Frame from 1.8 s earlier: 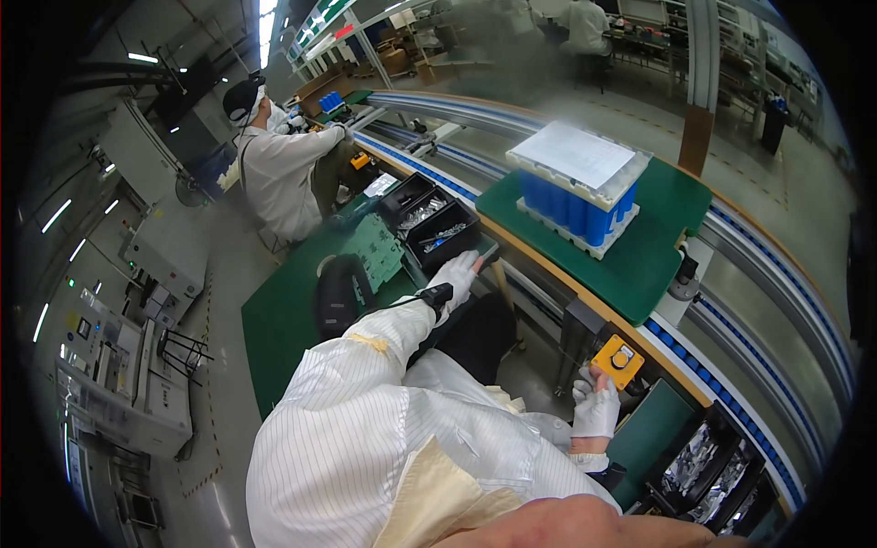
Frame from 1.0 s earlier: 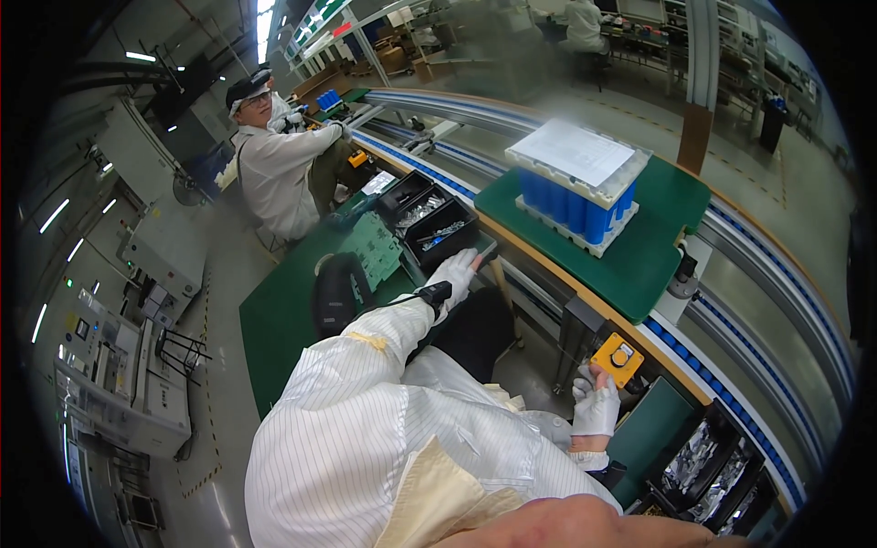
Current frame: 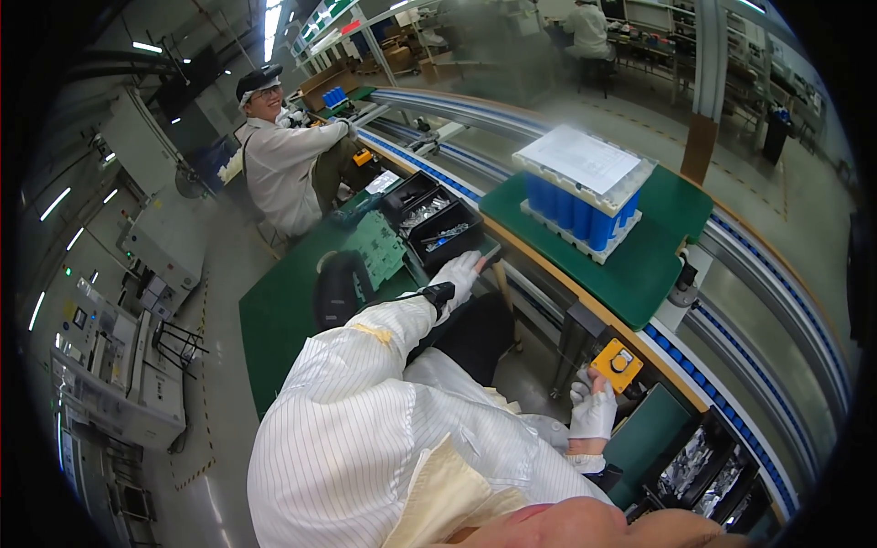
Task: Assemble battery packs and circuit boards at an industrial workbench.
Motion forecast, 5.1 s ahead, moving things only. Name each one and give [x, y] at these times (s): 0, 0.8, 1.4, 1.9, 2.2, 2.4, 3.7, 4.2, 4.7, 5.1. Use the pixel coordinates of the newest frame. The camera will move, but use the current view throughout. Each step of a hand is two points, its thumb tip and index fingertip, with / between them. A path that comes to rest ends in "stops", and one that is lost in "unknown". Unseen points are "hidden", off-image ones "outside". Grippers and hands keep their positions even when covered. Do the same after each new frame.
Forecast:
left hand: [465, 287]/[484, 257] [466, 287]/[483, 258] [467, 284]/[483, 256] [458, 277]/[474, 255] [466, 264]/[465, 248] [461, 261]/[464, 246] [481, 269]/[482, 260] [468, 285]/[485, 258] stops
right hand: [606, 375]/[593, 369] [600, 376]/[592, 370] [599, 375]/[589, 369] [581, 367]/[574, 360] [580, 365]/[573, 357] [579, 362]/[572, 354] [587, 368]/[572, 363] [598, 380]/[588, 376] [594, 379]/[587, 375] [588, 379]/[584, 375]

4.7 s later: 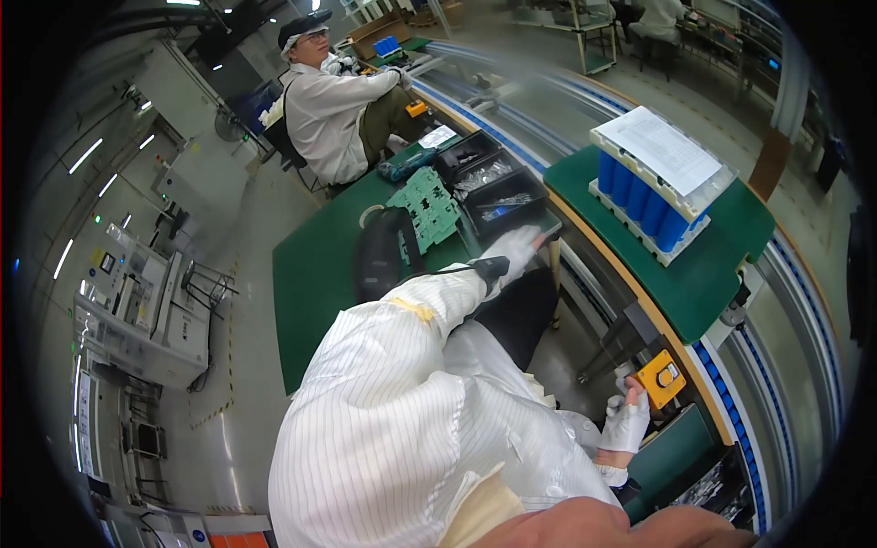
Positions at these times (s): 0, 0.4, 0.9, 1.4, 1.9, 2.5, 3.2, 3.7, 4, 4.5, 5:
paper sheet in clear plastic sleeve: [659, 151] [659, 151] [659, 151] [659, 151] [659, 152] [641, 141] [620, 259] [614, 267] [614, 249] [639, 240] [629, 262]
blue battery pack with white holders: [652, 192] [652, 192] [652, 192] [652, 192] [652, 192] [652, 192] [652, 192] [660, 178] [667, 165] [680, 170] [680, 170]
small blue stamp: [496, 212] [496, 212] [496, 212] [496, 212] [496, 212] [496, 212] [496, 212] [496, 212] [496, 212] [502, 208] [603, 211]
left hand: [521, 261]/[544, 233] [522, 261]/[544, 235] [524, 261]/[544, 234] [574, 257]/[582, 231] [596, 243]/[607, 231] [605, 239]/[615, 238] [627, 287]/[619, 297] [624, 288]/[621, 296] [634, 264]/[627, 288] [621, 296]/[631, 301] [639, 292]/[634, 302]
right hand: [635, 386]/[628, 379] [629, 385]/[625, 379] [628, 386]/[624, 380] [593, 385]/[594, 382] [731, 228]/[737, 240] [722, 201]/[720, 213] [597, 266]/[606, 280] [654, 166]/[649, 132] [649, 148]/[646, 121] [509, 223]/[517, 210] [617, 210]/[630, 216]

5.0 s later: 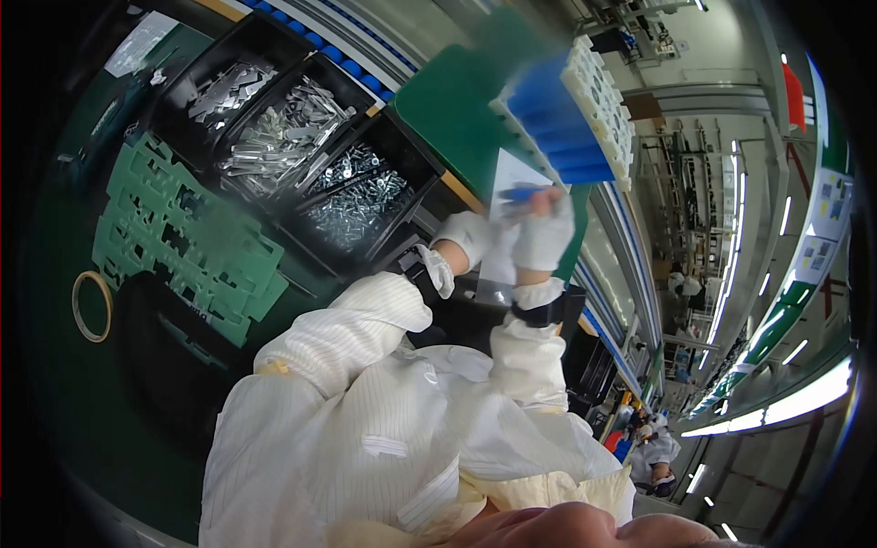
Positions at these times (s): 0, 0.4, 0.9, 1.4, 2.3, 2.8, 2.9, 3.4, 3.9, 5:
paper sheet in clear plastic sleeve: [513, 226] [514, 226] [513, 226] [513, 225] [518, 230] [513, 297] [515, 312] [544, 362] [528, 374] hidden
small blue stamp: [518, 195] [547, 211] [539, 211] [536, 211] [388, 220] stops
left hand: [499, 234]/[482, 235] [492, 227]/[475, 231] [495, 227]/[472, 236] [497, 225]/[472, 238] [471, 234]/[480, 232] [511, 296]/[482, 301] [512, 320]/[482, 322] [526, 370]/[510, 368] [514, 378]/[502, 384] [459, 227]/[458, 226]
right hand: [531, 190]/[538, 191] [556, 211]/[562, 205] [547, 217]/[547, 202] [546, 218]/[545, 203] [451, 276]/[454, 254] [556, 377]/[574, 374] [566, 378]/[583, 378] [570, 373]/[572, 375] [571, 374]/[573, 375] [618, 205]/[637, 195]

